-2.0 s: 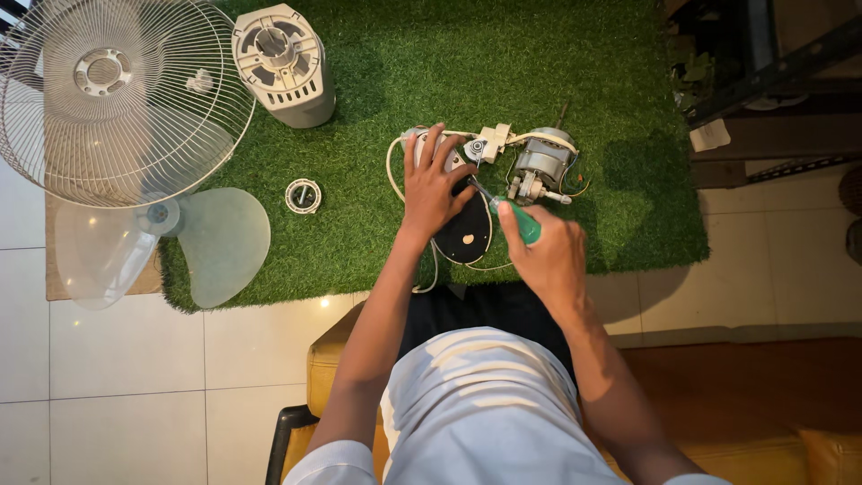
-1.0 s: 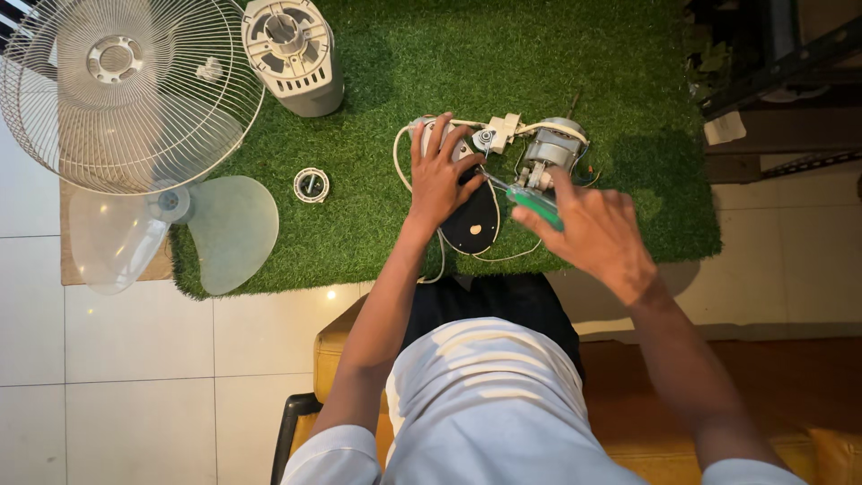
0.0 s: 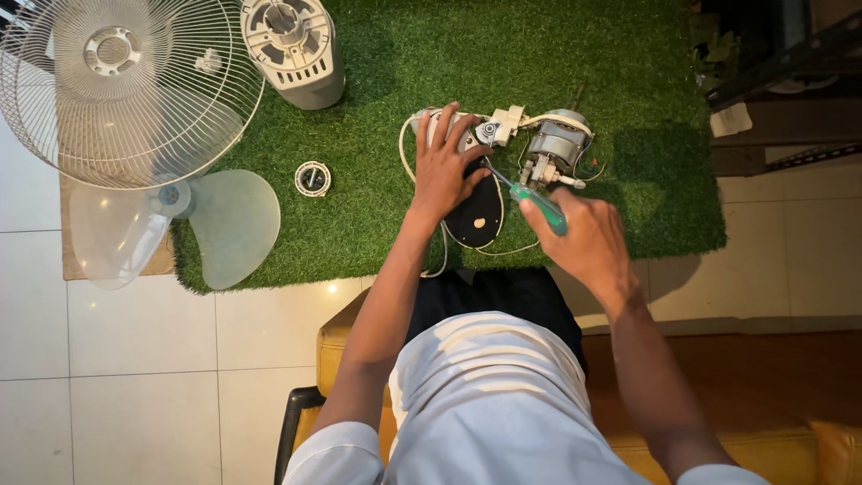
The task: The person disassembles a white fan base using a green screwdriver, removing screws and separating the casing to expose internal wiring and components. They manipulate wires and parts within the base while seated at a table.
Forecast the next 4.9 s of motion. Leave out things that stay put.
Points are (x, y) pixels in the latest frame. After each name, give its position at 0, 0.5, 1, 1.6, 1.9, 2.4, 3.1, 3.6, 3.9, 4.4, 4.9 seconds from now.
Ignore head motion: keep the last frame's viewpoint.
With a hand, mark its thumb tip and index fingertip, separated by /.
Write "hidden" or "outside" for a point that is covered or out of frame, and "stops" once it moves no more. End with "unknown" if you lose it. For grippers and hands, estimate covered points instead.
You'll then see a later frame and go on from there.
green-handled screwdriver: (525, 195) (529, 190) (528, 203) (527, 190) (527, 191) (527, 187) (529, 177) stops
right hand: (527, 206)/(551, 219) (543, 217)/(539, 189) (536, 225)/(536, 201) (534, 207)/(534, 188) (537, 196)/(541, 186) (535, 193)/(539, 184) (541, 198)/(536, 181) (540, 197)/(541, 177) (544, 186)/(555, 181) (544, 186)/(550, 180) (536, 196)/(544, 164)

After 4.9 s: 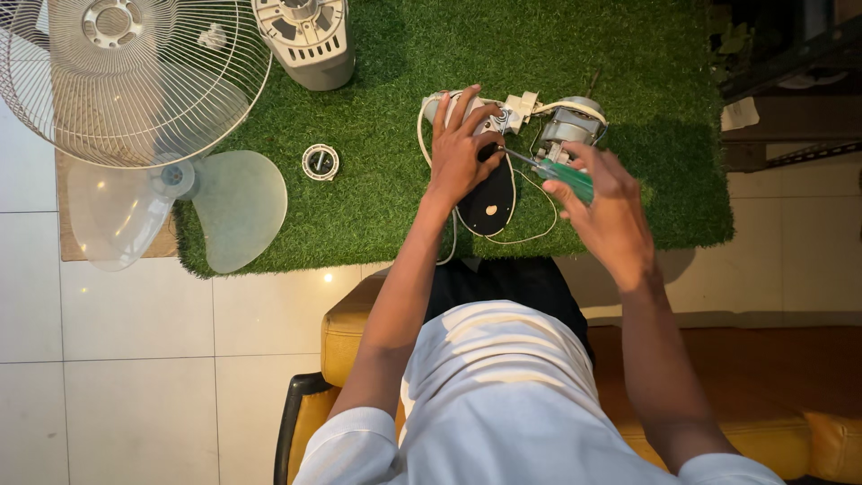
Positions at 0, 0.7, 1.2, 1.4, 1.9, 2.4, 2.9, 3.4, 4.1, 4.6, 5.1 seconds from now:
green-handled screwdriver: (547, 168) (547, 171) (547, 171) (547, 169) (551, 172) (549, 174) (549, 172) (583, 189) (514, 154) (512, 147) (512, 147)
right hand: (548, 186)/(558, 154) (562, 180)/(565, 172) (560, 180)/(565, 171) (559, 189)/(548, 172) (562, 182)/(564, 165) (567, 179)/(571, 174) (575, 201)/(553, 198) (589, 195)/(603, 180) (504, 167)/(517, 164) stops

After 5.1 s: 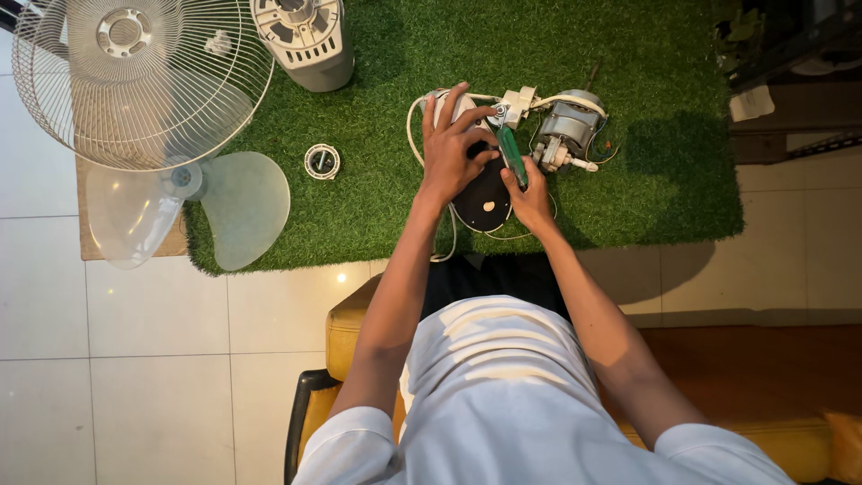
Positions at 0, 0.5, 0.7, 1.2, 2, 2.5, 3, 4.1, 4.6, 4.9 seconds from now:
green-handled screwdriver: (508, 145) (514, 143) (515, 143) (515, 143) (517, 151) (560, 157) (545, 156) (537, 141) (533, 147) (526, 148)
small screw: hidden (402, 179) (347, 175) hidden hidden hidden hidden hidden hidden hidden
left hand: (493, 158)/(493, 147) (398, 184)/(392, 175) (345, 180)/(339, 175) (330, 173)/(311, 162) (494, 147)/(486, 95) (495, 144)/(486, 97) (493, 143)/(482, 100) (487, 132)/(487, 119) (483, 133)/(482, 114) (486, 136)/(476, 109)
right hand: (501, 170)/(509, 166) (503, 168)/(512, 160) (503, 167)/(511, 163) (501, 167)/(511, 167) (509, 175)/(524, 164) (555, 156)/(563, 147) (538, 161)/(548, 148) (526, 147)/(527, 126) (536, 145)/(543, 160) (526, 166)/(532, 151)

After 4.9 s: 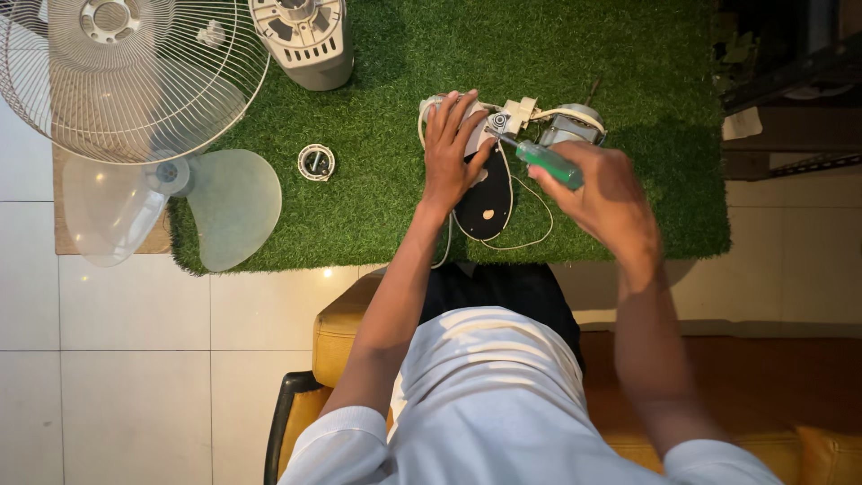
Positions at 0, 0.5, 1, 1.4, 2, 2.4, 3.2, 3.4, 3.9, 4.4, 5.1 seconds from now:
green-handled screwdriver: (535, 155) (536, 149) (536, 148) (525, 145) (525, 146) (527, 139) (526, 150) (525, 144) (525, 144) (521, 148) (522, 158)
right hand: (534, 173)/(541, 158) (555, 144)/(558, 142) (535, 159)/(550, 128) (529, 167)/(526, 154) (525, 163)/(523, 140) (537, 164)/(536, 142) (513, 189)/(522, 145) (533, 143)/(553, 155) (516, 156)/(531, 131) (521, 170)/(518, 147) (511, 184)/(520, 145)

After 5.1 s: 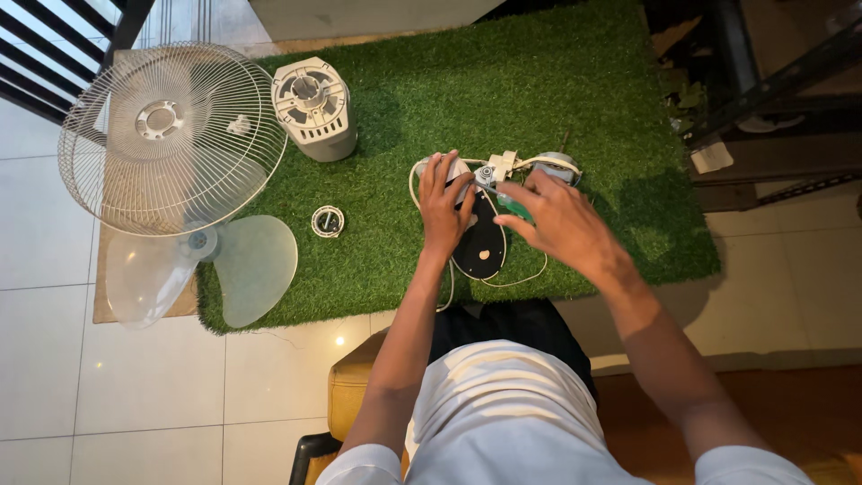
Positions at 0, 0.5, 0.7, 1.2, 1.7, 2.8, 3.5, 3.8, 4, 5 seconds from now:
left hand: (474, 185)/(472, 176) (474, 187)/(473, 177) (474, 186)/(473, 176) (473, 186)/(474, 176) (474, 186)/(474, 177) (475, 185)/(468, 180) (355, 212)/(351, 207) (333, 224)/(325, 215) (336, 225)/(324, 215) (445, 157)/(442, 141)
right hand: (501, 223)/(504, 190) (530, 204)/(514, 186) (509, 207)/(515, 175) (516, 211)/(511, 191) (531, 211)/(511, 196) (480, 224)/(497, 199) (479, 229)/(498, 201) (479, 228)/(498, 201) (478, 228)/(496, 200) (515, 206)/(523, 191)

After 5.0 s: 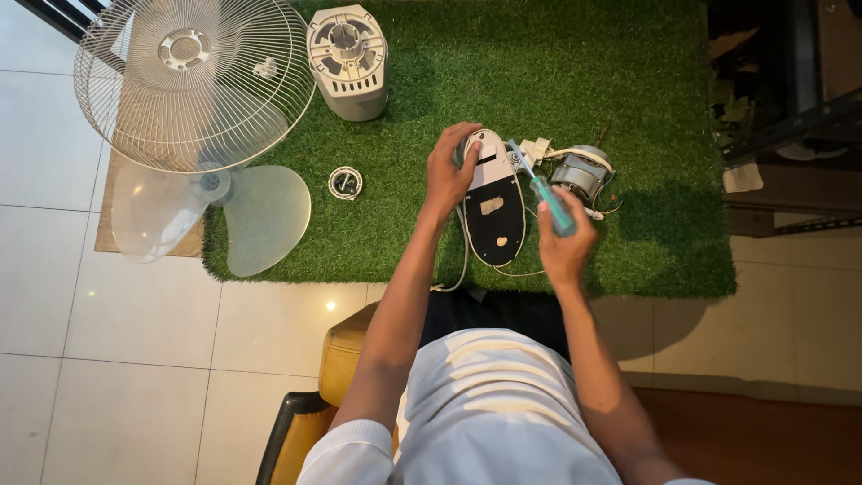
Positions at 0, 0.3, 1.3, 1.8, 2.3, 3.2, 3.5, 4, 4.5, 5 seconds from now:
green-handled screwdriver: (544, 191) (549, 177) (537, 176) (523, 144) (523, 141) (524, 136) (517, 156) (516, 147) stops
left hand: (478, 143)/(478, 125) (479, 144)/(479, 127) (479, 142)/(477, 127) (479, 143)/(477, 127) (479, 144)/(479, 129) (476, 143)/(476, 125) (476, 143)/(477, 127) (477, 143)/(481, 124) (491, 142)/(495, 133) (489, 141)/(482, 138)
right hand: (542, 205)/(552, 191) (554, 183)/(558, 168) (538, 183)/(545, 166) (517, 151)/(528, 134) (521, 159)/(523, 133) (516, 145)/(535, 115) (514, 165)/(506, 150) (518, 154)/(516, 130) (537, 147)/(548, 127) (522, 147)/(545, 123)

